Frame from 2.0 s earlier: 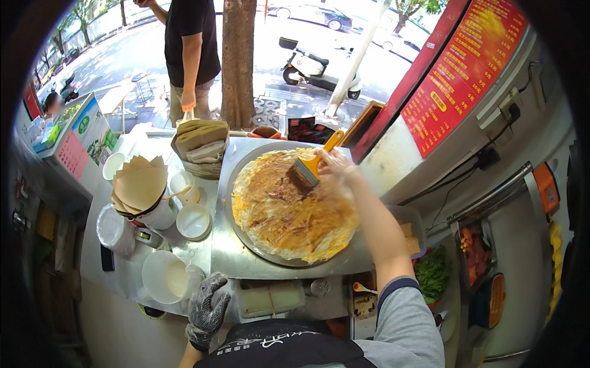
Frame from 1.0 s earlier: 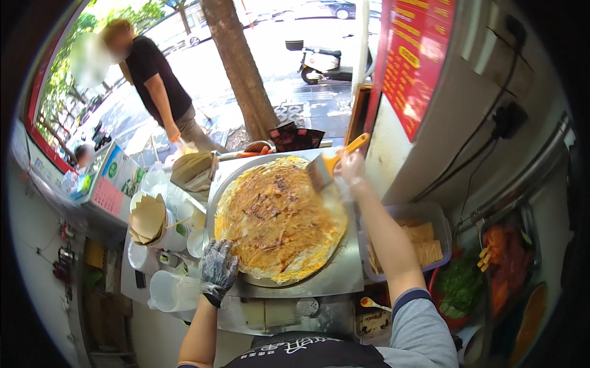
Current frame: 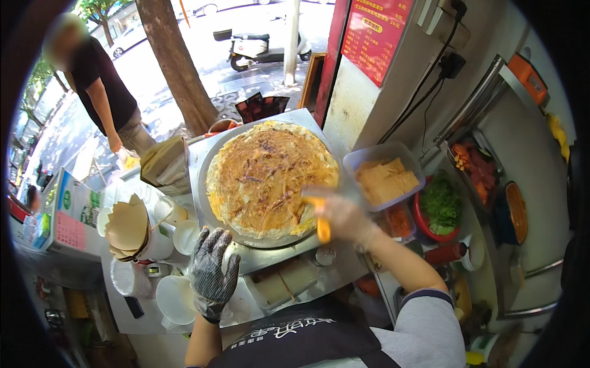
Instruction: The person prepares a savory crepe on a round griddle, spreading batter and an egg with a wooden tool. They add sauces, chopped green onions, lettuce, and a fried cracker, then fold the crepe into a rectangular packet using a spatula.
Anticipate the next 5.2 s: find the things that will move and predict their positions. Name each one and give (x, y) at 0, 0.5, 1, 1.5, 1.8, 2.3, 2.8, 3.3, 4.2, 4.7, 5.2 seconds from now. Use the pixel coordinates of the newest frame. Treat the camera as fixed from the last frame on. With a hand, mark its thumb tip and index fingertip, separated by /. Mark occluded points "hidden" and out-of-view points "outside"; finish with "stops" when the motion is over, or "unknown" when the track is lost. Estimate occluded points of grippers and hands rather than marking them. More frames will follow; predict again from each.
orange-handled sauce brush: (317, 212) (273, 251) (244, 193) (243, 151) (208, 207) (233, 237) (242, 271) (275, 212) (372, 249) (385, 261) (387, 264)
left hand: (235, 256)/(227, 235) (193, 289)/(188, 273) (171, 300)/(162, 283) (164, 306)/(155, 291) (170, 298)/(161, 282) (175, 304)/(167, 288) (190, 292)/(185, 274) (212, 286)/(207, 267) (271, 278)/(266, 257) (348, 253)/(354, 232) (341, 264)/(342, 243)
right hand: (321, 213)/(315, 210) (276, 252)/(267, 250) (243, 193)/(238, 188) (243, 152)/(245, 149) (208, 209)/(204, 206) (232, 248)/(224, 245) (243, 280)/(235, 276) (281, 216)/(270, 207) (378, 256)/(382, 248) (388, 270)/(381, 267) (401, 253)/(403, 248)

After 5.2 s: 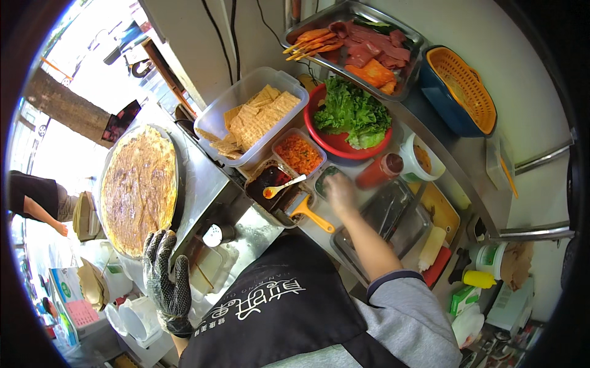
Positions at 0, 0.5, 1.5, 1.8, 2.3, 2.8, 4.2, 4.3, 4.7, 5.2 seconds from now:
left hand: (179, 258)/(169, 236) (177, 266)/(165, 247) (154, 285)/(138, 269) (143, 300)/(129, 288) (142, 314)/(129, 304) (135, 298)/(126, 284) (153, 286)/(137, 272) (151, 288)/(135, 274) (146, 295)/(131, 283) (151, 310)/(136, 299)
right hand: (327, 188)/(327, 181) (306, 161)/(308, 154) (251, 131)/(251, 125) (141, 188)/(135, 187) (108, 170)/(106, 168) (262, 152)/(260, 145) (305, 149)/(305, 149) (310, 136)/(310, 134) (156, 167)/(150, 163) (114, 162)/(105, 157)

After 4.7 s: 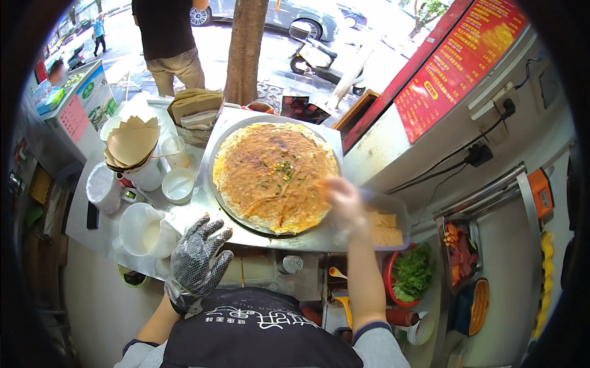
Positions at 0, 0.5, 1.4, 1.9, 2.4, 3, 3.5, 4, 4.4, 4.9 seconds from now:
left hand: (230, 255)/(228, 233) (204, 262)/(204, 240) (250, 264)/(262, 241) (232, 266)/(239, 246) (211, 261)/(212, 240) (286, 261)/(290, 239) (366, 231)/(368, 217) (361, 217)/(361, 213) (362, 216)/(361, 213) (365, 219)/(366, 213)
right hand: (326, 191)/(325, 182) (315, 148)/(315, 137) (354, 262)/(358, 257) (365, 237)/(371, 233) (329, 174)/(328, 164) (385, 224)/(384, 215) (380, 225)/(382, 214) (380, 228)/(383, 216) (381, 229)/(384, 218) (385, 225)/(385, 216)

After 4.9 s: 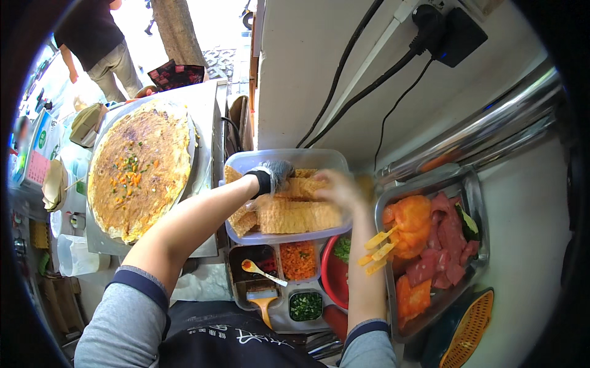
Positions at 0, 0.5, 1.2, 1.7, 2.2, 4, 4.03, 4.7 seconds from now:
long fried cracker: (300, 188) (240, 157) (131, 169) (128, 171) (121, 175) stops
left hand: (285, 187)/(289, 178) (229, 155)/(238, 141) (129, 168)/(128, 152) (124, 167)/(126, 158) (97, 168)/(99, 154) (126, 288)/(120, 262) (122, 288)/(116, 264) (114, 189)/(109, 155)
right hand: (317, 193)/(317, 178) (264, 159)/(264, 140) (148, 164)/(148, 150) (145, 164)/(145, 161) (266, 151)/(266, 145) (135, 149)/(130, 144) (135, 150)/(130, 145) (229, 255)/(235, 240)

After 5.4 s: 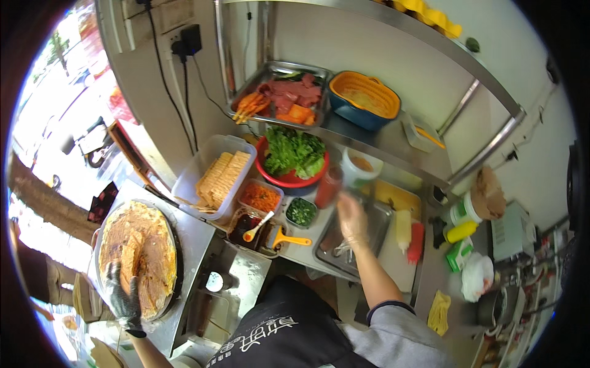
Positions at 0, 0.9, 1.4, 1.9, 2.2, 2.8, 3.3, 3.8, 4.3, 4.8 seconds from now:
strip of bacon: hidden (283, 92) (163, 113) (120, 253) (129, 253) (129, 263) stops
green lettuce leaf: hidden hidden hidden hidden hidden hidden (282, 154) (280, 158) (237, 221) (219, 256)
left hand: (132, 280)/(115, 264) (172, 301)/(155, 293) (153, 263)/(126, 238) (120, 282)/(125, 276) (121, 276)/(123, 275) (115, 305)/(104, 300) (154, 314)/(140, 304) (195, 282)/(181, 270) (244, 226)/(243, 217) (221, 270)/(225, 258)
right hand: (339, 204)/(342, 196) (282, 85)/(286, 83) (169, 54)/(164, 66) (123, 208)/(124, 212) (139, 215)/(142, 216) (199, 191)/(202, 177) (279, 175)/(278, 163) (281, 163)/(289, 157) (243, 201)/(238, 202) (287, 169)/(291, 164)

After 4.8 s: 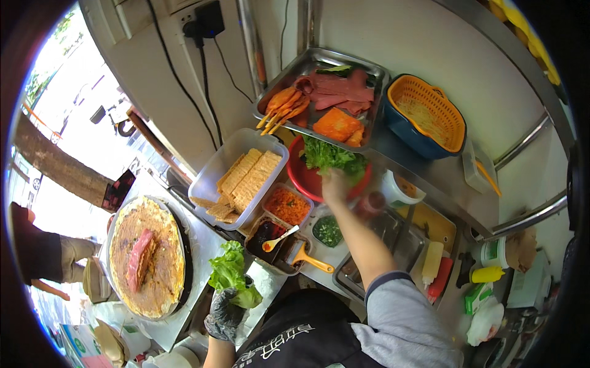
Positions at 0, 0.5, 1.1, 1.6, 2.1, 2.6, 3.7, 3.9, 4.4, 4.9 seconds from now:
green lettuce leaf: (232, 274) (225, 283) (244, 252) (305, 173) (210, 335) hidden outside outside outside (203, 360)
broad green lettuce leaf: (336, 161) (331, 164) (332, 163) (345, 181) (206, 297) outside outside outside outside (238, 365)
left hand: (232, 290)/(239, 274) (226, 306)/(233, 283) (240, 261)/(249, 250) (307, 174)/(309, 165) (216, 348)/(203, 336) outside outside outside outside/(246, 357) (222, 366)/(210, 349)
right hand: (324, 175)/(329, 170) (325, 179)/(342, 174) (323, 173)/(329, 172) (348, 194)/(340, 187) (218, 300)/(212, 293) outside outside outside outside (225, 348)/(214, 356)

